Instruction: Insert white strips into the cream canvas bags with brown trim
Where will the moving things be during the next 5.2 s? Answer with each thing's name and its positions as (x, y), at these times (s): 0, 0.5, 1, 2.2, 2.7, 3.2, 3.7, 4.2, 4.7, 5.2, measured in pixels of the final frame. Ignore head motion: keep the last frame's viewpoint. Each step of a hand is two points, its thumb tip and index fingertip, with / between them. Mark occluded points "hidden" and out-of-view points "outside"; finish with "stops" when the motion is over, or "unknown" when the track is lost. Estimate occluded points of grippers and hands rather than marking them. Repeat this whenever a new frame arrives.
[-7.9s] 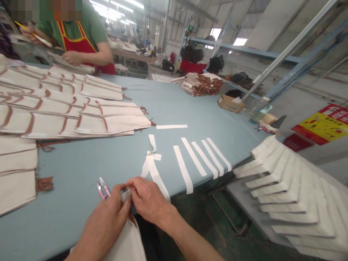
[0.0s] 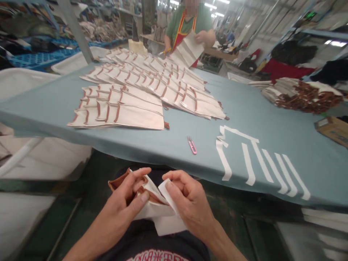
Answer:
cream canvas bag with brown trim: (150, 203) (130, 207) (136, 206) (140, 203) (142, 202) (142, 198) (141, 196) (144, 196) (150, 200) (157, 213)
white strip: (167, 194) (151, 202) (150, 203) (159, 200) (161, 201) (164, 199) (164, 200) (161, 201) (169, 214) (174, 234)
right hand: (163, 181)/(159, 183) (148, 192)/(149, 198) (147, 197)/(151, 204) (156, 194)/(154, 201) (155, 196)/(154, 201) (158, 194)/(155, 197) (160, 195)/(157, 200) (156, 198)/(156, 203) (149, 200)/(157, 202) (161, 195)/(169, 203)

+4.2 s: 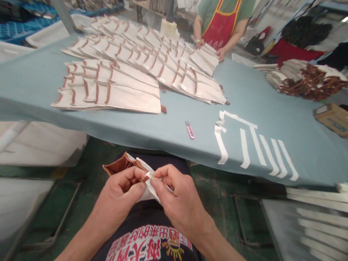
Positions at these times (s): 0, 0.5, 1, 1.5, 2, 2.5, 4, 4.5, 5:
cream canvas bag with brown trim: (139, 178) (145, 182) (152, 193) (141, 207) (145, 201) (150, 204) (148, 213) (146, 207) (152, 204)
white strip: (157, 183) (165, 194) (169, 211) (157, 232) (144, 223) (154, 222) (152, 240) (137, 240) (115, 240)
left hand: (148, 184)/(147, 188) (148, 184)/(149, 189) (154, 184)/(152, 189) (148, 186)/(158, 202) (135, 181)/(146, 190) (135, 191)/(151, 194) (158, 196)/(136, 218) unknown
right hand: (152, 180)/(151, 184) (144, 182)/(153, 184) (156, 177)/(165, 184) (142, 202)/(145, 178) (149, 180)/(159, 190) (156, 194)/(158, 191) (159, 196)/(160, 208) (163, 189)/(166, 183) (167, 219)/(185, 212)

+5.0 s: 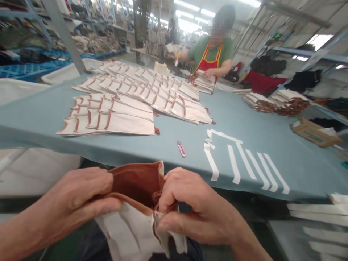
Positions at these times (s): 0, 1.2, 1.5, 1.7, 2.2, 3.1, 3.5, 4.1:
cream canvas bag with brown trim: (141, 214) (142, 222) (143, 222) (143, 224) (137, 228) (130, 227) (145, 229) (147, 232)
right hand: (152, 223)/(169, 222) (143, 211)/(155, 205) (151, 203)/(156, 204) (152, 202)/(156, 204) (139, 209)/(147, 208) (142, 201)/(147, 204) (152, 210)/(157, 213) (160, 211)/(157, 218)

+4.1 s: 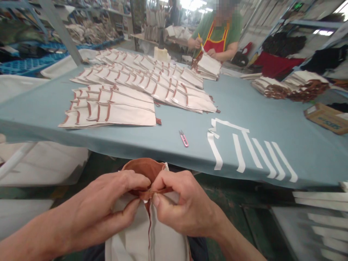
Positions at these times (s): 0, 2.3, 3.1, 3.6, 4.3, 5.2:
cream canvas bag with brown trim: (147, 217) (142, 210) (157, 212) (157, 210) (155, 212) (153, 212)
left hand: (131, 194)/(145, 195) (116, 191)/(128, 179) (150, 178)/(148, 192) (149, 182)/(144, 199) (152, 187)/(140, 200) (148, 192)/(134, 202)
right hand: (160, 198)/(157, 205) (140, 199)/(151, 206) (161, 179)/(166, 186) (154, 195)/(166, 191) (152, 191)/(163, 196) (157, 193)/(164, 196)

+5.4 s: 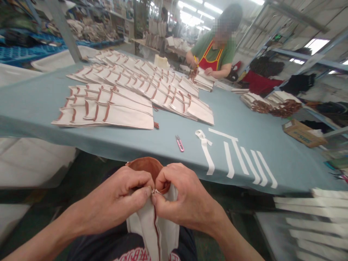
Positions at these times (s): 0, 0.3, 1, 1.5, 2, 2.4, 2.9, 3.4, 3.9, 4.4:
cream canvas bag with brown trim: (153, 214) (152, 216) (151, 215) (158, 217) (156, 214) (156, 210) (155, 205) (154, 206) (151, 210) (153, 214)
left hand: (148, 190)/(133, 201) (144, 193)/(127, 208) (142, 188)/(146, 190) (149, 191)/(154, 198) (154, 187)/(147, 202) (147, 192)/(156, 181) (152, 186)/(157, 193) (151, 180)/(145, 194) (147, 183)/(144, 197) (151, 188)/(140, 202)
right hand: (159, 193)/(163, 197) (158, 195)/(160, 200) (158, 188)/(156, 197) (160, 187)/(157, 198) (158, 188)/(157, 194) (162, 199)/(161, 205) (165, 186)/(165, 191) (161, 183)/(161, 187) (151, 189)/(158, 188) (152, 194)/(159, 195)

